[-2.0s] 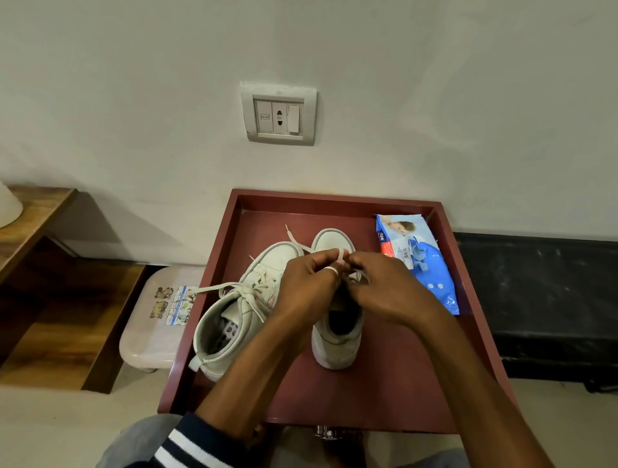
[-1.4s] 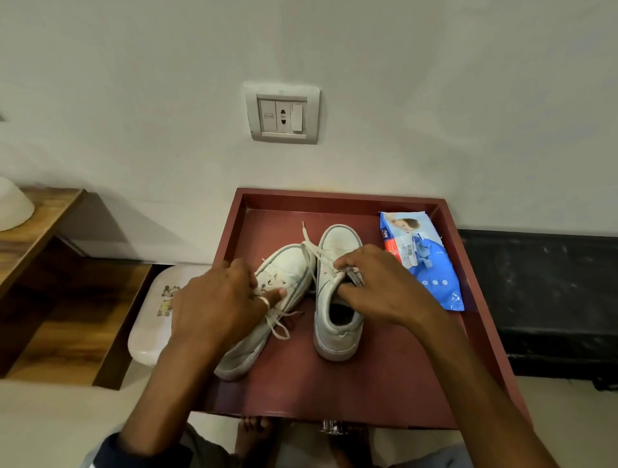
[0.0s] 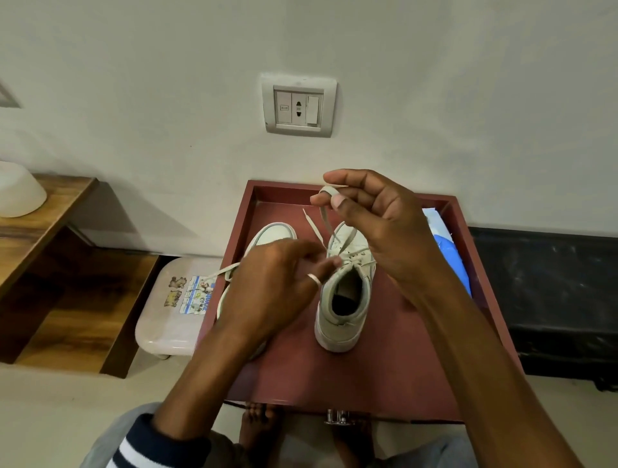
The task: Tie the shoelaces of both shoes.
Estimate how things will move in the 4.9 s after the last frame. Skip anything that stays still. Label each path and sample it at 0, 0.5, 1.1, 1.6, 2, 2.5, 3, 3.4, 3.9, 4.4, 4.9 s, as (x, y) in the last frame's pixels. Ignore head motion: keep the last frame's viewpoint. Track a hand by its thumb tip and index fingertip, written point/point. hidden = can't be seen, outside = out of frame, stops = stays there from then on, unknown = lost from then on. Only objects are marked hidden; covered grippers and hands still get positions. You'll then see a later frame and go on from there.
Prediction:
white sneaker (right foot): (346, 287) (346, 286) (351, 288) (360, 286) (364, 286) (364, 287) (366, 287) (365, 288) (361, 286) (357, 287) (354, 287)
left hand: (338, 255)/(321, 247) (327, 215)/(332, 227) (332, 124)/(341, 146) (391, 91)/(375, 90) (392, 111)/(384, 72) (391, 115)/(389, 88) (389, 118)/(379, 113) (369, 118)/(373, 128) (387, 142)/(380, 119) (331, 117)/(331, 100) (236, 159)/(246, 155)
right hand: (337, 199)/(328, 180) (396, 229)/(407, 258) (396, 142)/(387, 122) (406, 88)/(399, 91) (404, 102)/(381, 117) (409, 110)/(396, 113) (397, 115)/(383, 123) (384, 134)/(386, 111) (411, 111)/(404, 121) (462, 119)/(452, 136) (514, 165)/(505, 177)

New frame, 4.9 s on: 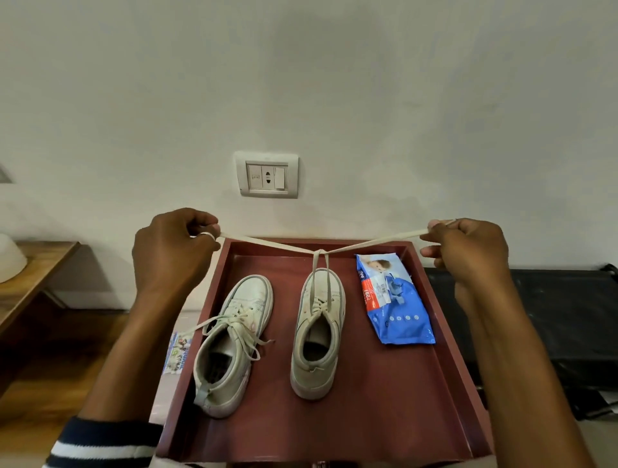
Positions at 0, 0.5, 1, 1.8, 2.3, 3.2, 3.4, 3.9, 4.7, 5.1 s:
left hand: (212, 227)/(220, 223) (241, 240)/(257, 235) (283, 302)/(276, 312) (260, 310)/(253, 282) (290, 318)/(309, 305) (308, 309)/(288, 325) (313, 294)/(312, 311) (322, 293)/(324, 285) (322, 295)/(322, 283) (313, 299)/(318, 286)
right hand: (437, 221)/(431, 232) (412, 217)/(401, 217) (354, 305)/(359, 311) (388, 312)/(393, 311) (339, 319)/(327, 309) (328, 296)/(339, 317) (329, 289)/(327, 296) (337, 299)/(332, 287) (337, 299)/(329, 286) (327, 298)/(324, 283)

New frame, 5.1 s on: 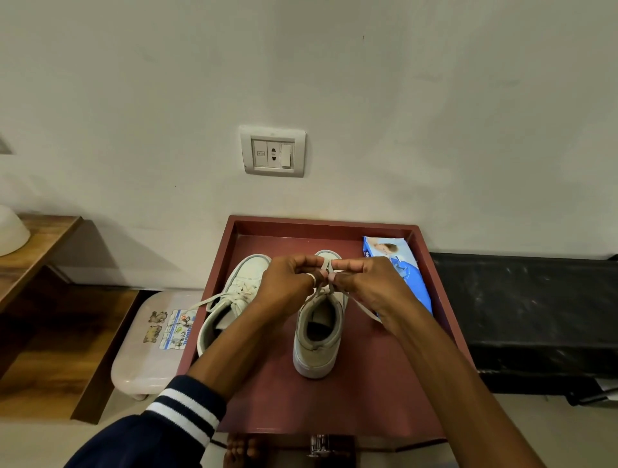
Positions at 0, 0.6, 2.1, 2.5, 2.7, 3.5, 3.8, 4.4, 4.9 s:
left hand: (317, 278)/(322, 266) (324, 278)/(329, 268) (325, 275)/(320, 276) (313, 277)/(319, 277) (315, 270)/(316, 285) (297, 291)/(297, 285) (310, 284)/(298, 287) (276, 281)/(274, 294) (284, 286)/(275, 301)
right hand: (332, 278)/(329, 263) (333, 276)/(337, 269) (325, 302)/(330, 307) (321, 277)/(322, 273) (342, 269)/(345, 276) (365, 293)/(365, 303) (352, 290)/(356, 292) (372, 285)/(372, 288) (361, 293)/(363, 303)

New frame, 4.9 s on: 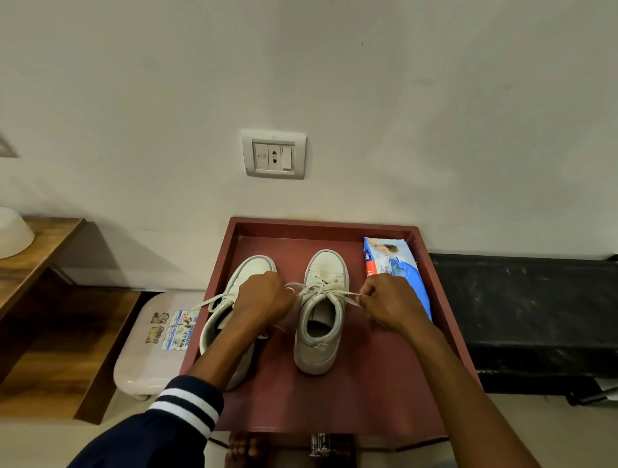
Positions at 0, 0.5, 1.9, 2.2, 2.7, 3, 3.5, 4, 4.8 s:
white sneaker (left foot): (229, 313) (229, 313) (229, 313) (229, 313) (229, 313) (229, 313) (234, 330) (231, 323) (236, 321)
left hand: (285, 287)/(276, 301) (304, 292)/(325, 274) (308, 291)/(315, 282) (304, 292)/(313, 283) (291, 295)/(306, 290) (295, 295)/(306, 283) (200, 303)/(220, 282) (215, 301)/(228, 297) (252, 343)/(220, 345)
right hand: (360, 294)/(363, 303) (333, 286)/(324, 277) (341, 302)/(333, 291) (344, 310)/(334, 296) (351, 293)/(348, 301) (353, 298)/(350, 286) (282, 313)/(283, 314) (257, 315)/(256, 322) (285, 317)/(303, 310)

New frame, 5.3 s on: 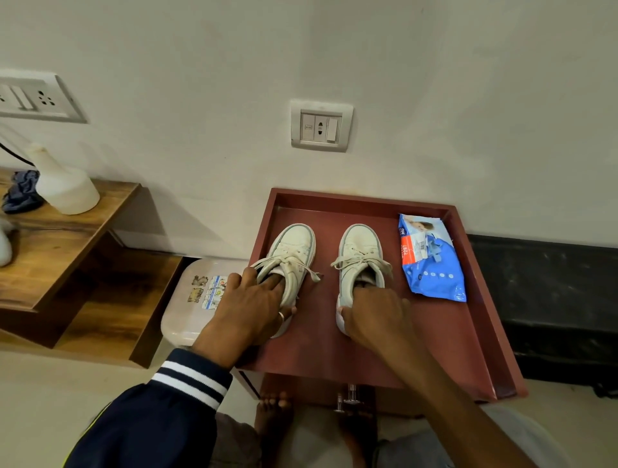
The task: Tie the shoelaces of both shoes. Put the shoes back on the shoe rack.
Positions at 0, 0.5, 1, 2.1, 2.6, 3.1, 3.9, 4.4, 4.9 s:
white sneaker (left foot): (287, 274) (303, 287) (309, 292) (320, 201) hidden outside (615, 399) (546, 337) (536, 337)
white sneaker (right foot): (360, 273) (357, 284) (358, 287) (402, 198) outside outside outside (578, 348) (561, 347)
left hand: (296, 305)/(283, 281) (333, 333)/(314, 294) (340, 337)/(324, 304) (341, 282)/(343, 221) unknown
right hand: (339, 305)/(355, 289) (349, 330)/(357, 290) (356, 341)/(356, 318) (383, 287)/(393, 277) unknown

